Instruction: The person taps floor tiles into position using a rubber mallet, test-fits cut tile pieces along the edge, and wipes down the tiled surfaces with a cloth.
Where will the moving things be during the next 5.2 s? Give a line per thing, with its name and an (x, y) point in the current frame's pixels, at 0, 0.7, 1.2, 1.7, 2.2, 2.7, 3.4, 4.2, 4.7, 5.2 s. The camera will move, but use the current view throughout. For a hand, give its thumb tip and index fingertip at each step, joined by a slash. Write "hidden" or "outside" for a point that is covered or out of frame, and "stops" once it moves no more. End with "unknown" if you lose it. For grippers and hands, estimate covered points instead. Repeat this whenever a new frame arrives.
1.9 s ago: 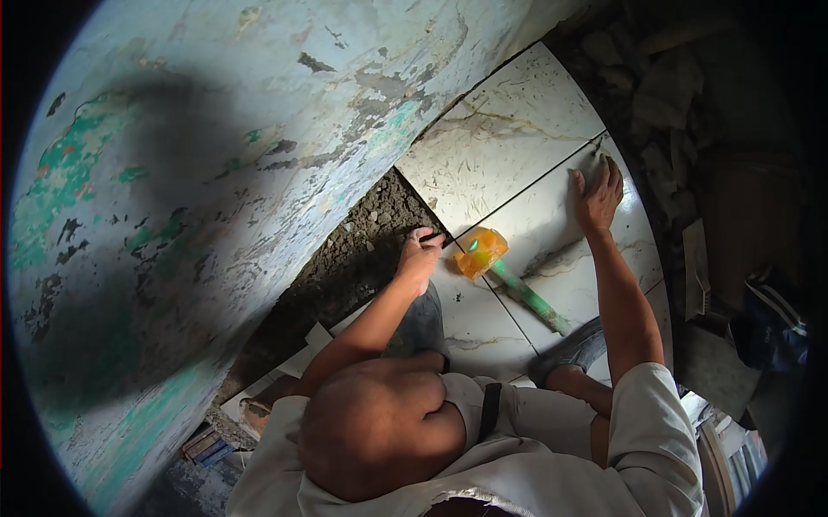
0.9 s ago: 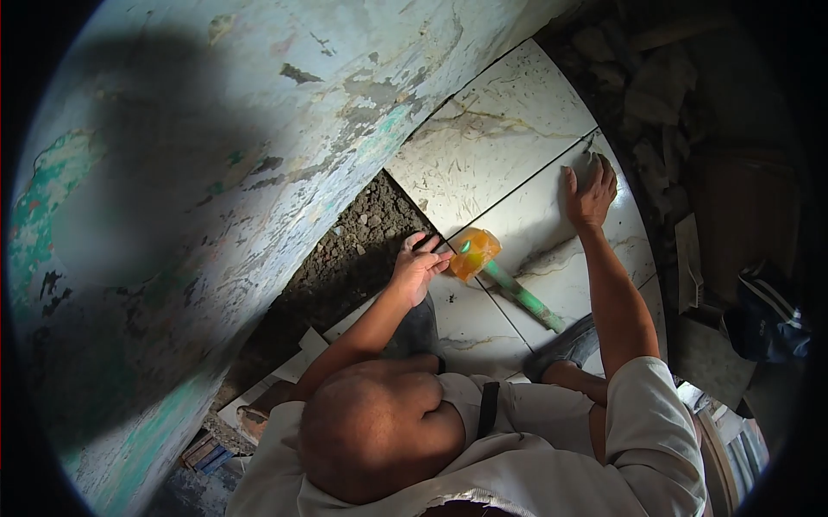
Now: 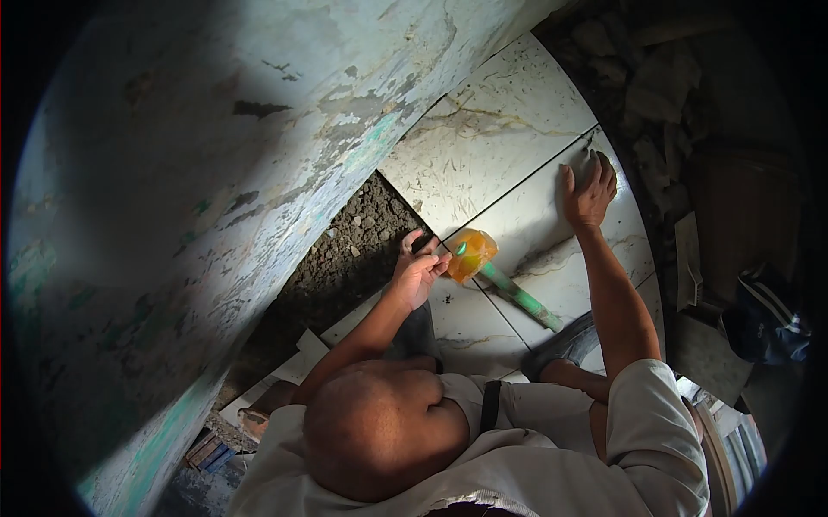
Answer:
blue denim cloth: hidden hidden hidden hidden hidden (322, 456) (322, 456) (322, 456) (321, 460) (350, 450)
orange-headed rubber mallet with green handle: (495, 277) (495, 277) (495, 277) (495, 277) (495, 277) (495, 277) (493, 277) (452, 341) stops
left hand: (434, 258)/(419, 230) (442, 241)/(424, 233) (445, 237)/(426, 211) (446, 234)/(417, 173) (424, 231)/(408, 175) (398, 377)/(383, 369) (431, 447)/(429, 448) (339, 446)/(320, 451) (312, 495)/(314, 497) unknown
right hand: (566, 167)/(595, 151) (542, 164)/(581, 137) (575, 132)/(606, 119) (573, 134)/(602, 121) (582, 142)/(602, 121) (443, 194)/(423, 155) (508, 318)/(508, 282) (523, 310)/(498, 278) (591, 332)/(606, 287) unknown

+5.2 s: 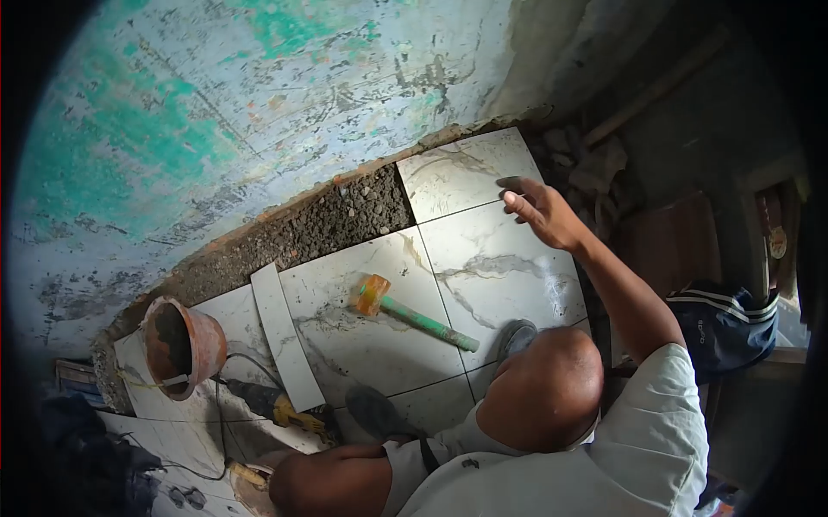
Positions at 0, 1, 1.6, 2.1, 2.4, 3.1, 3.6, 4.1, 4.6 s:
blue denim cloth: (232, 420) (510, 242) (477, 256) (463, 220) (472, 204) (526, 230) (482, 238) (497, 188) (521, 203)

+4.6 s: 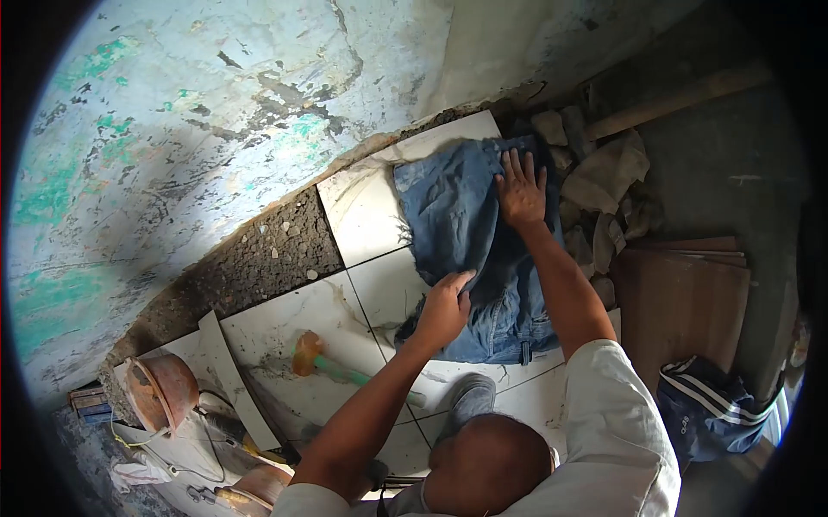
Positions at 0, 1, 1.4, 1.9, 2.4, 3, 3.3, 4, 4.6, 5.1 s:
blue denim cloth: (479, 252) (501, 280) (491, 283) (468, 244) (449, 243) (416, 276) (424, 266) (492, 284) (470, 310) (501, 371)
left hand: (466, 293)/(473, 272) (451, 355)/(456, 326) (450, 374)/(460, 354) (397, 345)/(392, 323) (389, 355)/(383, 332) (365, 367)/(359, 350) (367, 345)/(363, 328) (364, 286)/(362, 261) (404, 344)/(402, 324) (413, 297)/(387, 265)
right hand: (500, 177)/(509, 153) (502, 220)/(512, 201) (470, 250)/(471, 228) (434, 165)/(451, 139) (385, 177)/(408, 148) (343, 237)/(332, 219) (388, 192)/(376, 177) (520, 293)/(508, 275) (472, 249)/(463, 232) (540, 325)/(535, 315)

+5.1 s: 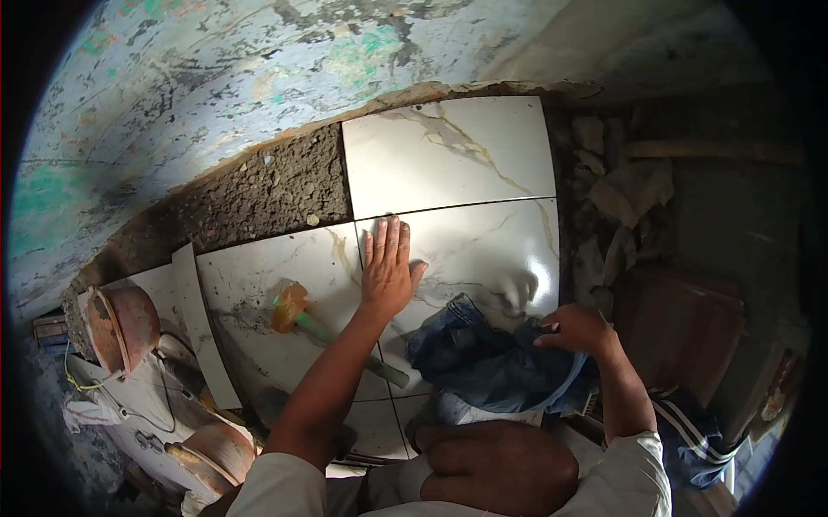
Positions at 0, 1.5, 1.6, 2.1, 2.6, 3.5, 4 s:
left hand: (423, 266)/(403, 226) (367, 208)/(349, 221) (366, 207)/(350, 223) (363, 207)/(348, 223) (363, 208)/(350, 225) (346, 229)/(351, 221) (351, 239)/(349, 215)
right hand: (550, 322)/(545, 311) (559, 197)/(568, 191) (562, 204)/(566, 201) (555, 194)/(556, 195) (555, 193)/(555, 195) (565, 197)/(560, 194) (555, 194)/(560, 194)

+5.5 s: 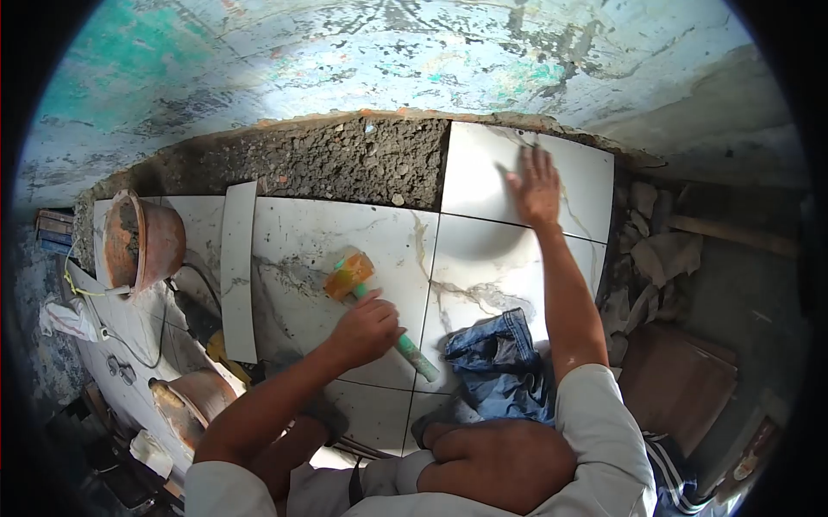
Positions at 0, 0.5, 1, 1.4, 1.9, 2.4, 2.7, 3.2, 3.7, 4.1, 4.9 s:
blue denim cloth: (501, 368) (501, 368) (500, 366) (503, 336) (575, 306) (569, 293) (568, 290) (564, 292) (563, 289) (554, 294) (641, 390)
left hand: (399, 331)/(392, 325) (269, 335)/(259, 335) (239, 322)/(219, 301) (286, 306)/(276, 278) (277, 306)/(274, 274) (306, 319)/(304, 292) (306, 326)/(304, 299) (294, 329)/(290, 301) (277, 342)/(270, 312) (273, 350)/(268, 321) (313, 338)/(314, 305)
right hand: (509, 176)/(529, 149) (409, 207)/(404, 173) (496, 347)/(526, 304) (481, 320)/(486, 292) (603, 260)/(613, 253) (571, 259)/(592, 244) (576, 257)/(593, 242) (585, 258)/(593, 244) (577, 264)/(579, 250) (567, 262)/(583, 250) (675, 389)/(695, 368)

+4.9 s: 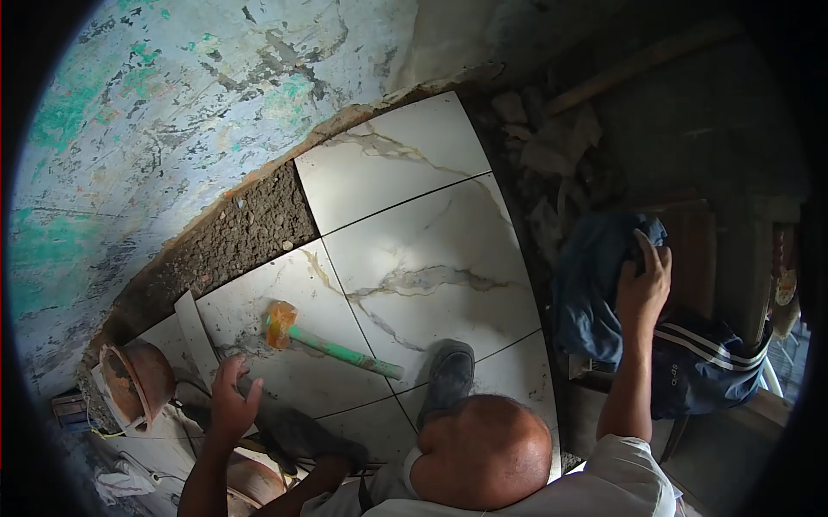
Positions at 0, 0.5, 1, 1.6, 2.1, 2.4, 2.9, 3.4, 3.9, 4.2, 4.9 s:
blue denim cloth: (602, 284) (506, 257) (507, 252) (500, 255) (495, 251) (493, 253) (494, 256) (496, 253) (478, 277) stops
left hand: (257, 384)/(244, 359) (264, 379)/(252, 353) (270, 374)/(260, 352) (276, 370)/(265, 347) (272, 368)/(264, 344) (270, 364)/(261, 342) (269, 372)/(259, 349) (260, 382)/(247, 359) (251, 400)/(237, 377) stops
right hand: (629, 263)/(639, 229) (442, 229)/(458, 200) (480, 195)/(487, 183) (474, 192)/(482, 190) (481, 178)/(493, 172) (489, 175)/(495, 175) (490, 175)/(492, 175) (495, 170)/(499, 170) (492, 179)/(497, 181) (494, 174)/(496, 176) (498, 175)/(501, 176)

